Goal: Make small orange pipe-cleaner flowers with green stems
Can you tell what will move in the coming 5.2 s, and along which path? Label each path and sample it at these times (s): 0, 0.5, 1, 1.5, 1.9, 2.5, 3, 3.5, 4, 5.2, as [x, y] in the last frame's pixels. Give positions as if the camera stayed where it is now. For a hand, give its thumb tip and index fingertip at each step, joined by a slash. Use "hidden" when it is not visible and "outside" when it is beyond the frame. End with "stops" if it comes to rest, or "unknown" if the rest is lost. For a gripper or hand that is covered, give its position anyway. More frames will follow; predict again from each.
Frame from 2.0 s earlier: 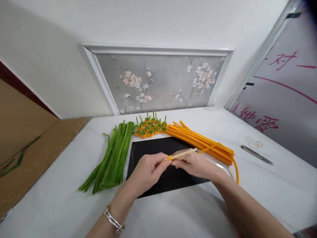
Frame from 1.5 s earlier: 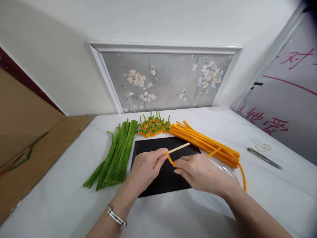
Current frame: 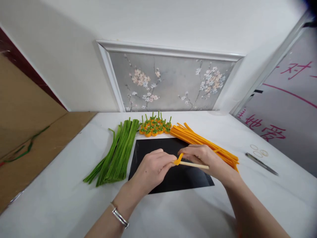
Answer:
thin wooden stick: [185, 163] [178, 154] [182, 163] [185, 160] [176, 152] [183, 164] [185, 163] [176, 152] [183, 162] [175, 148]
orange pipe cleaner: [180, 158] [172, 164] [178, 158] [178, 158] [172, 163] [178, 159] [180, 159] [175, 162] [179, 160] [173, 155]
left hand: [172, 160]/[178, 164] [167, 157]/[175, 153] [171, 161]/[174, 163] [170, 160]/[180, 155] [164, 155]/[172, 147] [169, 161]/[176, 162] [171, 164]/[180, 162] [164, 155]/[174, 150] [166, 162]/[177, 159] [162, 151]/[167, 147]
right hand: [184, 156]/[181, 160] [177, 177]/[182, 180] [184, 152]/[179, 151] [181, 158]/[184, 166] [177, 174]/[185, 181] [183, 153]/[181, 154] [184, 153]/[186, 160] [181, 170]/[189, 176] [183, 152]/[181, 154] [178, 165]/[183, 172]

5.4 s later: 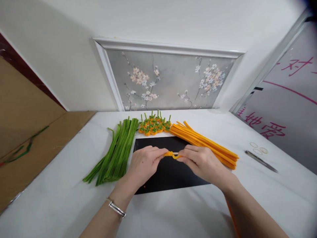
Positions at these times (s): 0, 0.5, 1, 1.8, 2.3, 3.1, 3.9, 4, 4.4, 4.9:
thin wooden stick: [175, 153] [184, 162] [178, 149] [183, 163] [181, 152] [176, 150] [182, 149] [181, 146] [183, 149] [180, 152]
orange pipe cleaner: [173, 156] [180, 160] [175, 152] [178, 161] [174, 153] [172, 152] [174, 150] [174, 148] [175, 154] [172, 157]
left hand: [164, 154]/[169, 152] [166, 160]/[176, 158] [164, 152]/[169, 148] [164, 160]/[173, 159] [163, 154]/[171, 151] [160, 152]/[166, 149] [164, 153]/[171, 150] [164, 151]/[170, 146] [169, 161]/[176, 162] [176, 160]/[178, 155]
right hand: [180, 157]/[177, 158] [184, 150]/[183, 155] [180, 163]/[185, 169] [182, 152]/[181, 156] [180, 159]/[183, 167] [181, 160]/[185, 167] [184, 153]/[185, 163] [181, 152]/[186, 163] [181, 145]/[192, 164] [176, 151]/[189, 167]

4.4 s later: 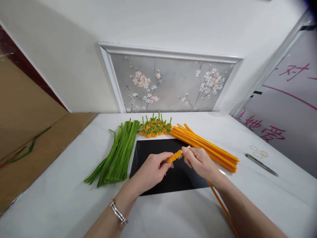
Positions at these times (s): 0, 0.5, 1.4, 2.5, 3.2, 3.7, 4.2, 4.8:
thin wooden stick: [184, 151] [181, 154] [175, 154] [174, 156] [183, 159] [175, 152] [175, 157] [181, 164]
orange pipe cleaner: [176, 155] [173, 159] [178, 160] [172, 162] [176, 160] [173, 162] [174, 163] [178, 160]
left hand: [170, 162]/[177, 164] [177, 162]/[179, 157] [172, 160]/[172, 164] [165, 159]/[170, 161] [171, 162]/[178, 153] [167, 156]/[171, 148] [168, 159]/[171, 157] [175, 166]/[173, 165]
right hand: [183, 147]/[192, 166] [177, 153]/[190, 168] [182, 148]/[181, 157] [176, 163]/[176, 165] [182, 156]/[182, 160] [178, 172]/[190, 181] [181, 165]/[181, 169] [182, 151]/[181, 152]

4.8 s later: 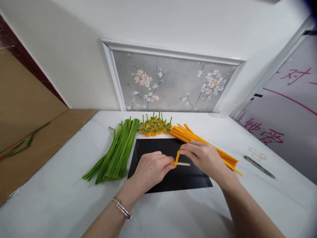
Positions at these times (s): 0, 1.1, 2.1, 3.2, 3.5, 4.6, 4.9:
thin wooden stick: [180, 164] [174, 152] [181, 164] [177, 159] [180, 164] [180, 161] [179, 160]
left hand: [174, 165]/[172, 165] [168, 156]/[171, 155] [175, 164]/[171, 167] [169, 162]/[174, 155] [174, 166]/[173, 163] [175, 163]/[167, 165] [172, 160]/[166, 164]
right hand: [182, 150]/[180, 151] [177, 167]/[183, 174] [180, 151]/[181, 156] [179, 165]/[184, 173] [181, 155]/[181, 161] [180, 161]/[185, 170] [177, 165]/[184, 174]

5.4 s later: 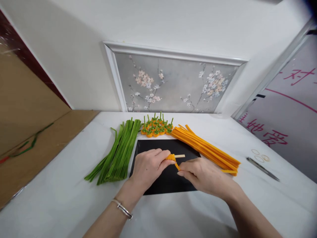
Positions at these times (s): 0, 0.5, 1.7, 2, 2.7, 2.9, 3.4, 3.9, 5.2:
thin wooden stick: [178, 156] [177, 156] [184, 163] [177, 155] [180, 163] [185, 168] [180, 158] [174, 152] [180, 159]
orange pipe cleaner: [173, 159] [174, 160] [179, 163] [176, 162] [181, 164] [182, 165] [177, 160] stops
left hand: [174, 160]/[168, 158] [171, 159]/[170, 154] [179, 166]/[179, 159] [173, 158]/[175, 153] [176, 165]/[176, 164] [180, 170]/[176, 169] [175, 161]/[174, 162] [169, 156]/[174, 152] [176, 162]/[179, 155]
right hand: [180, 171]/[190, 180] [183, 172]/[187, 179] [186, 159]/[193, 170] [182, 172]/[192, 180] [186, 156]/[185, 161] [185, 153]/[184, 157] [184, 160]/[190, 170] [181, 172]/[190, 179] [182, 156]/[189, 166]

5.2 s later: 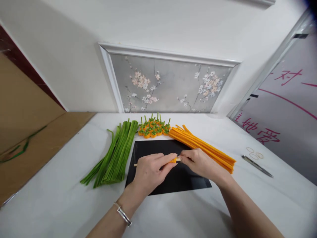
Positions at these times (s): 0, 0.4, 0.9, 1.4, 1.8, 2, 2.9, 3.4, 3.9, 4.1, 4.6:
thin wooden stick: [178, 159] [175, 157] [174, 159] [172, 154] [170, 150] [172, 152] [179, 164] [179, 161] [169, 150] [170, 152] [179, 161]
orange pipe cleaner: [174, 160] [174, 161] [173, 165] [171, 161] [168, 156] [169, 156] [177, 162] [172, 161] [169, 156] [169, 157] [176, 160]
left hand: [174, 162]/[176, 155] [172, 159]/[174, 161] [172, 160]/[173, 166] [167, 158]/[170, 162] [166, 155]/[169, 156] [167, 157]/[172, 155] [173, 166]/[173, 167] [173, 164]/[175, 156] [164, 154]/[166, 148] [164, 155]/[167, 152] [171, 163]/[174, 164]
right hand: [179, 156]/[187, 166] [178, 157]/[177, 159] [177, 157]/[176, 162] [174, 166]/[172, 163] [180, 164]/[181, 173] [181, 163]/[183, 172] [183, 151]/[180, 153] [179, 157]/[183, 166] [177, 168]/[182, 177] [177, 165]/[177, 171] [181, 151]/[179, 154]

